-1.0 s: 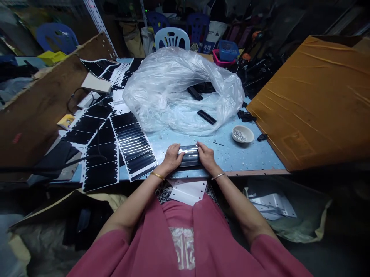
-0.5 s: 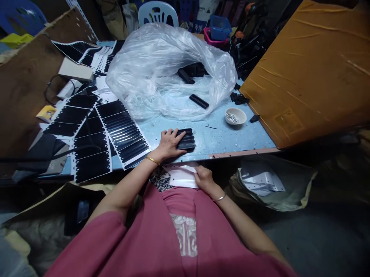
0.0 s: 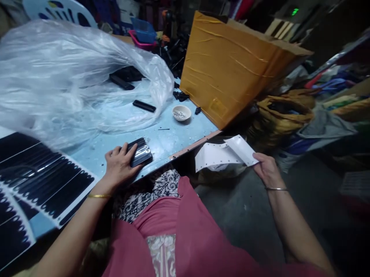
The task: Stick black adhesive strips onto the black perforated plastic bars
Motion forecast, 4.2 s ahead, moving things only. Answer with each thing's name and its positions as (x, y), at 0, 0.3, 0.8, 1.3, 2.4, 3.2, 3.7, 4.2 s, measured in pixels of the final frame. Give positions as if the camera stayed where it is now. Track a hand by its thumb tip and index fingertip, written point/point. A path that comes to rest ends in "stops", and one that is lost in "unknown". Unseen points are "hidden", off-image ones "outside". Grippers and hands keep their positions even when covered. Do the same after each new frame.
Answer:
bunch of glossy black bars: (139, 152) (141, 152) (142, 152) (137, 153) (135, 155) (126, 162) (126, 162) (123, 164)
white backing sheet: (225, 153) (222, 153) (221, 157) (220, 157) (211, 154) (143, 209) (151, 200) (144, 208)
left hand: (143, 162)/(137, 145) (142, 161)/(137, 144) (142, 159)/(138, 140) (137, 162)/(131, 145) (141, 167)/(131, 146) (109, 225)/(110, 203) (138, 214)/(139, 208) (149, 198)/(151, 193)
right hand: (250, 155)/(251, 156) (233, 164)/(230, 161) (235, 142)/(234, 143) (213, 160)/(216, 159) (220, 164)/(220, 168) (168, 185)/(171, 186) (161, 173)/(169, 170) (131, 173)/(122, 151)

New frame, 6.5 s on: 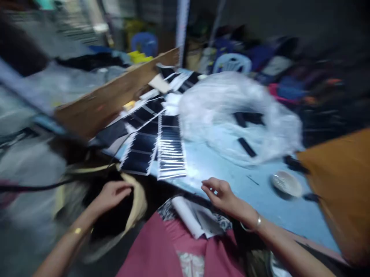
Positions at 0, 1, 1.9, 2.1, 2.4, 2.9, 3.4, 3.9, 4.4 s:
black perforated bar: hidden hidden hidden hidden (249, 134) (219, 165) (219, 165) (214, 167) (220, 171)
black perforated bar: hidden hidden hidden hidden (242, 131) (212, 157) (213, 160) stops
black perforated bar: hidden hidden hidden hidden (251, 139) (226, 167) (226, 167) (219, 171) (226, 181)
black perforated bar: hidden hidden hidden hidden (248, 125) (231, 147) stops
thin black pin: (253, 181) (253, 181) (253, 181) (253, 181) (255, 180) (258, 179) (261, 178) (264, 178) (264, 178)
right hand: (206, 187)/(203, 187) (248, 112)/(256, 111) (240, 123)/(243, 121) (247, 121)/(251, 121) (246, 138)/(242, 138) (241, 171)/(240, 168) (268, 181)/(264, 176) (224, 164)/(221, 163) (229, 171)/(227, 169)

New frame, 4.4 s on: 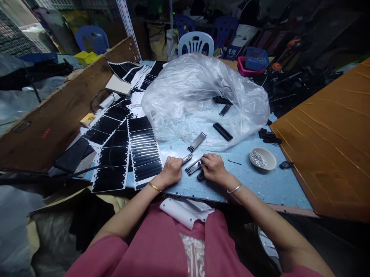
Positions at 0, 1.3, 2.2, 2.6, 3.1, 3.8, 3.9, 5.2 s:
black perforated bar: (194, 167) (187, 157) (187, 157) (187, 157) (187, 157) (188, 157) (191, 158) (197, 160)
black perforated bar: (186, 159) (187, 164) (190, 174) (188, 169) (187, 169) (188, 162) (192, 163) (196, 165)
black perforated bar: (202, 175) (209, 170) (210, 178) (211, 178) (197, 176) (188, 167) (191, 167) (196, 169)
black perforated bar: (197, 142) (197, 142) (197, 142) (197, 142) (197, 142) (197, 142) (197, 142) (174, 174)
black perforated bar: (223, 132) (223, 132) (223, 132) (223, 132) (223, 132) (223, 132) (223, 132) (221, 148)
left hand: (178, 168)/(181, 167) (178, 170)/(175, 168) (175, 178)/(177, 176) (178, 174)/(174, 172) (176, 173)/(175, 169) (179, 171)/(180, 158) (181, 170)/(184, 158) (171, 176)/(175, 173)
right hand: (202, 164)/(201, 162) (222, 168)/(215, 159) (219, 178)/(219, 176) (219, 178)/(222, 175) (205, 179)/(209, 176) (197, 170)/(198, 155) (199, 172)/(201, 161) (224, 154)/(227, 161)

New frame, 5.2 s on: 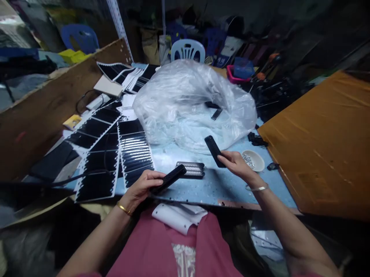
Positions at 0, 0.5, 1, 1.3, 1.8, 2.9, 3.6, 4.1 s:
black perforated bar: (169, 179) (170, 189) (186, 191) (188, 184) (187, 183) (193, 180) stops
black perforated bar: (215, 152) (194, 186) (190, 179) (190, 177) stops
left hand: (165, 182)/(170, 178) (163, 191)/(168, 188) (179, 191)/(183, 193) (182, 184)/(176, 186) (173, 185)/(173, 171) (181, 160)/(181, 155) (179, 158)/(176, 153) (179, 158)/(176, 152)
right hand: (218, 158)/(221, 164) (197, 190)/(199, 191) (199, 183)/(201, 182) (205, 188)/(207, 189) (198, 186)/(199, 186) (209, 156)/(202, 158) (247, 161)/(246, 160) (253, 156)/(253, 159)

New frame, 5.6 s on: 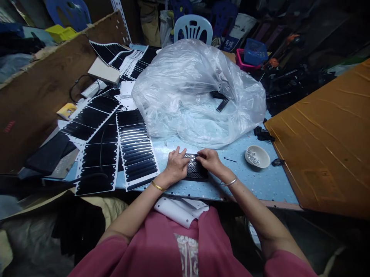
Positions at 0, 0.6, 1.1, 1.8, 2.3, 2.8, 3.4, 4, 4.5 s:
left hand: (186, 164)/(191, 161) (184, 163)/(194, 156) (184, 164)/(194, 157) (186, 162)/(193, 156) (186, 160)/(192, 157) (174, 157)/(181, 154) (172, 158)/(180, 155) (176, 160)/(182, 157) (176, 161)/(183, 157)
right hand: (198, 157)/(196, 156) (203, 161)/(193, 157) (215, 165)/(205, 157) (213, 165)/(203, 158) (214, 166)/(203, 158) (212, 166)/(203, 158) (212, 167)/(203, 158) (212, 166)/(202, 158) (209, 163)/(202, 158)

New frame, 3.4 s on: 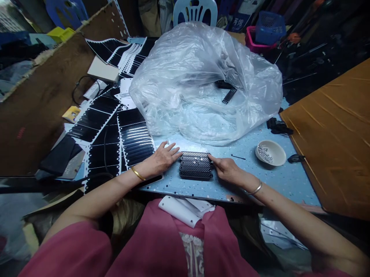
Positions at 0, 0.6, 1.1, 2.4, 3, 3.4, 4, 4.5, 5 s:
left hand: (173, 157)/(182, 154) (178, 160)/(184, 157) (178, 161)/(185, 156) (179, 166)/(190, 157) (179, 166)/(191, 158) (179, 165)/(191, 158) (170, 167)/(183, 158) stops

